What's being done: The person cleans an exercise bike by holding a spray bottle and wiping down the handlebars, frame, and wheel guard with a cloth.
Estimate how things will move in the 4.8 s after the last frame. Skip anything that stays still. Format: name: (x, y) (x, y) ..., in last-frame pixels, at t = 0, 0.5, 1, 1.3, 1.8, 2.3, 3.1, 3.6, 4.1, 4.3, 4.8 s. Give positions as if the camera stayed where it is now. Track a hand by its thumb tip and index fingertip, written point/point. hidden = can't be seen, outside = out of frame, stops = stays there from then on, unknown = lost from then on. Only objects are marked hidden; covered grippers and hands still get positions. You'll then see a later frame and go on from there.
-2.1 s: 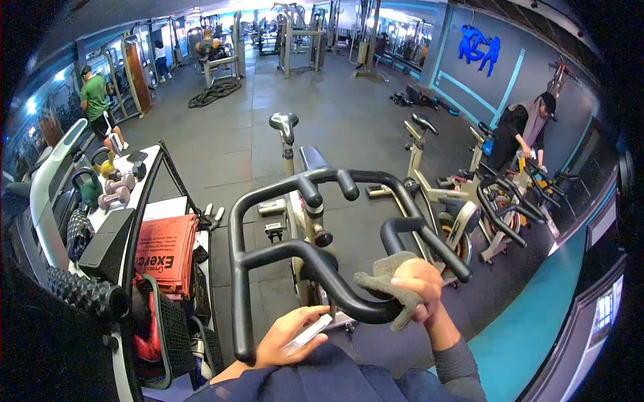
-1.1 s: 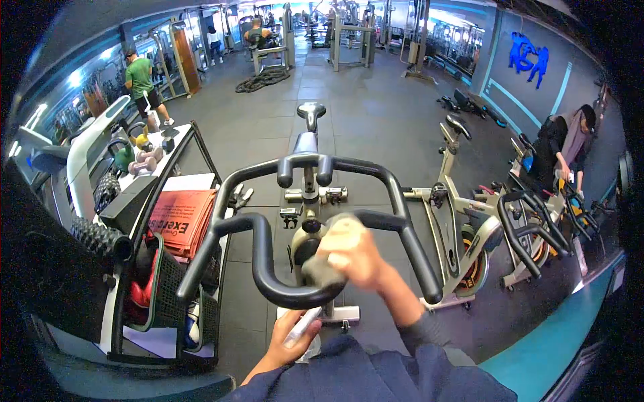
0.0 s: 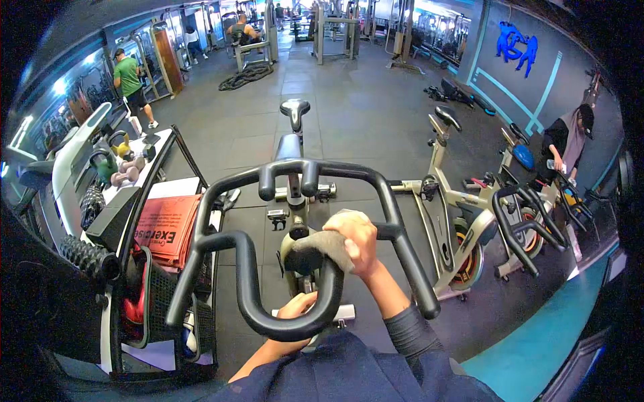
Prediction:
gray cleaning cloth: (324, 247) (308, 314) (326, 246) (341, 218) (320, 267) (316, 293) (349, 225) (363, 221) (352, 232) stops
clear spray bottle with white nozzle: (310, 324) (313, 330) (316, 336) (293, 341) (310, 339) (316, 343) (319, 348) (319, 346) (326, 336) (331, 339) (332, 343)
left hand: (325, 316)/(321, 300) (344, 324)/(342, 309) (325, 318)/(323, 300) (309, 330)/(303, 304) (326, 335)/(324, 317) (330, 324)/(322, 302) (336, 341)/(331, 317) (337, 340)/(330, 316) (340, 329)/(336, 304) (345, 331)/(342, 307) (345, 334)/(342, 312)
right hand: (343, 242)/(328, 227) (310, 338)/(299, 307) (349, 251)/(327, 229) (352, 208)/(352, 214) (324, 268)/(316, 260) (331, 320)/(310, 282) (358, 223)/(359, 221) (362, 219)/(365, 210) (351, 208)/(352, 221) (352, 216)/(353, 220) (352, 217)/(353, 219)

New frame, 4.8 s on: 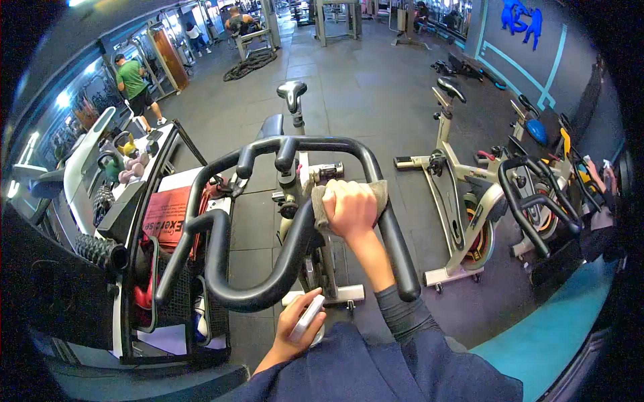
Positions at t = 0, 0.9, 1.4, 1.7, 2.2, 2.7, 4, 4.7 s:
gray cleaning cloth: (332, 207) (346, 214) (391, 298) (379, 331) (360, 310) (388, 309) (361, 168) (307, 147)
clear spray bottle with white nozzle: (308, 322) (306, 329) (342, 326) (365, 317) (346, 310) (346, 291) (349, 265) (353, 284)
left hand: (323, 314)/(319, 289) (320, 321)/(316, 295) (368, 326)/(381, 287) (390, 318)/(388, 271) (359, 310)/(353, 264) (359, 291)/(356, 243) (357, 266)/(349, 224) (363, 279)/(333, 256)
right hand: (326, 189)/(330, 192) (344, 231)/(334, 212) (410, 276)/(394, 271) (370, 289)/(352, 287) (358, 290)/(340, 294) (402, 284)/(383, 286) (357, 168)/(366, 143) (302, 158)/(287, 131)

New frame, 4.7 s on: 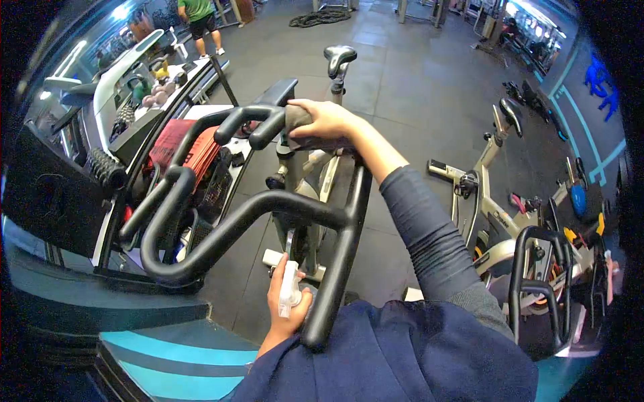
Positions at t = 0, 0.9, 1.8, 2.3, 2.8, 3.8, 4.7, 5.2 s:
gray cleaning cloth: (305, 126) (351, 220) (354, 171) (328, 276) (320, 311) (368, 327) (300, 179) (249, 136)
clear spray bottle with white nozzle: (291, 290) (313, 287) (292, 308) (284, 321) (264, 316) (256, 310) (249, 307) (248, 312)
left hand: (305, 289)/(282, 254) (323, 279)/(308, 249) (317, 306)/(290, 269) (295, 321)/(289, 282) (274, 317)/(269, 279) (267, 310)/(256, 272) (260, 305)/(239, 268) (260, 311)/(234, 275)
right hand: (293, 136)/(289, 101) (346, 205)/(359, 187) (348, 160)/(372, 143) (342, 259)/(320, 261) (337, 283)/(316, 278) (373, 315)/(389, 291) (287, 166)/(292, 163) (235, 154)/(247, 141)

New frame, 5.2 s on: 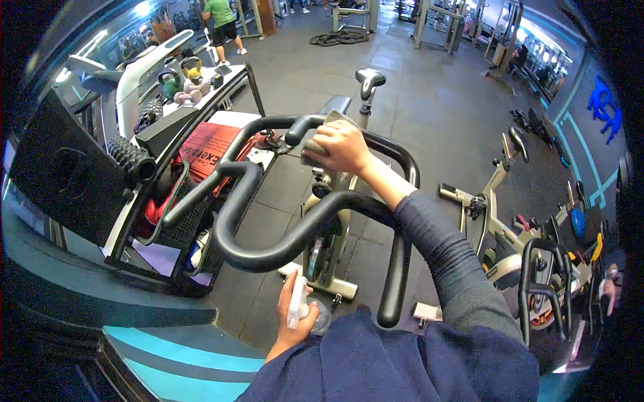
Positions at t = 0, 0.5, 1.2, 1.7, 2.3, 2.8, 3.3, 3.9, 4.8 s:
gray cleaning cloth: (322, 141) (331, 106) (276, 130) (494, 231) (396, 272) (356, 211) (342, 233) (339, 241) (341, 242)
clear spray bottle with white nozzle: (304, 307) (305, 307) (298, 307) (300, 305) (316, 299) (314, 275) (302, 275) (291, 266) (279, 256)
left hand: (314, 306)/(293, 269) (316, 307)/(296, 274) (307, 305)/(287, 272) (309, 308)/(304, 271) (324, 305)/(320, 271) (326, 276)/(330, 252) (311, 274)/(302, 254) (298, 264)/(290, 246) (285, 257)/(282, 235)
right hand: (307, 155)/(319, 145) (332, 74)/(322, 79) (265, 112)/(277, 115) (523, 215)/(514, 221) (427, 261)/(409, 255) (350, 205)/(369, 195) (340, 236)/(350, 227) (335, 242)/(349, 236) (338, 245)/(351, 239)

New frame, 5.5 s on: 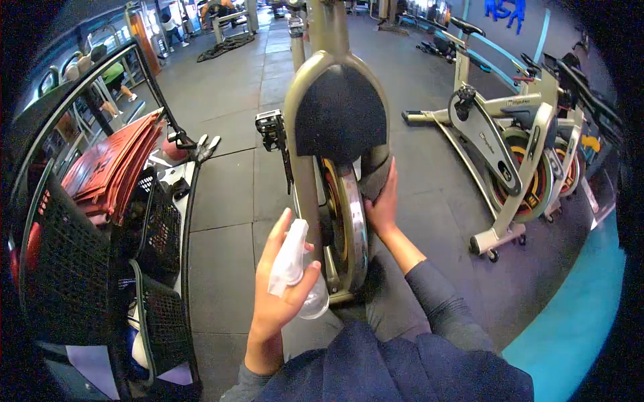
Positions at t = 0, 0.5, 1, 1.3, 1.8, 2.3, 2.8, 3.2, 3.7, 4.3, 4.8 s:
gray cleaning cloth: (374, 179) (375, 181) (335, 80) (350, 126) (398, 93) (356, 154) (348, 114) (350, 106) (362, 145) (365, 149) (350, 85)
clear spray bottle with white nozzle: (297, 271) (324, 266) (352, 274) (352, 273) (355, 274) (358, 264) stops
left hand: (320, 266)/(286, 211) (342, 260)/(316, 214) (371, 267)/(365, 234) (367, 268)/(364, 236) (368, 266)/(362, 234) (377, 257)/(368, 226) (370, 255)/(363, 227) stops
right hand: (368, 195)/(394, 159) (372, 197)/(392, 158) (358, 97)/(340, 54) (361, 142)/(350, 109) (411, 106)/(405, 54) (365, 169)/(354, 138) (363, 146)/(353, 89) (364, 117)/(355, 79) (375, 161)/(366, 127) (380, 167)/(371, 129) (367, 96)/(356, 60)

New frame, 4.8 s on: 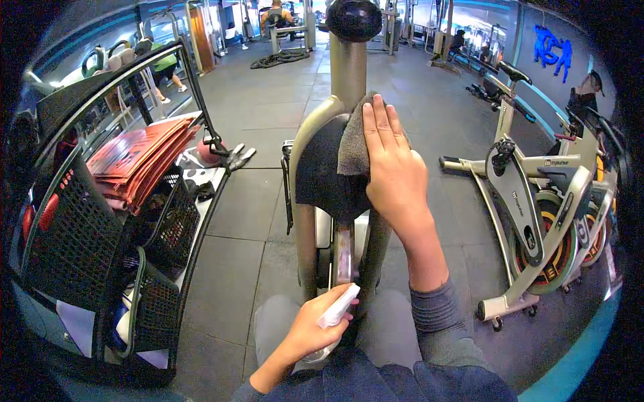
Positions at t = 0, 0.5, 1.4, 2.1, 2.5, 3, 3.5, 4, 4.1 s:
gray cleaning cloth: (360, 137) (366, 214) (369, 212) (362, 166) (360, 201) (363, 172) (363, 172) (361, 159) (364, 171)
right hand: (378, 151)/(371, 109) (378, 229)/(373, 193) (381, 228)/(374, 191) (386, 181)/(368, 133) (377, 221)/(364, 177) (378, 186)/(366, 145) (383, 185)/(370, 137) (379, 168)/(367, 127) (379, 184)/(369, 141)

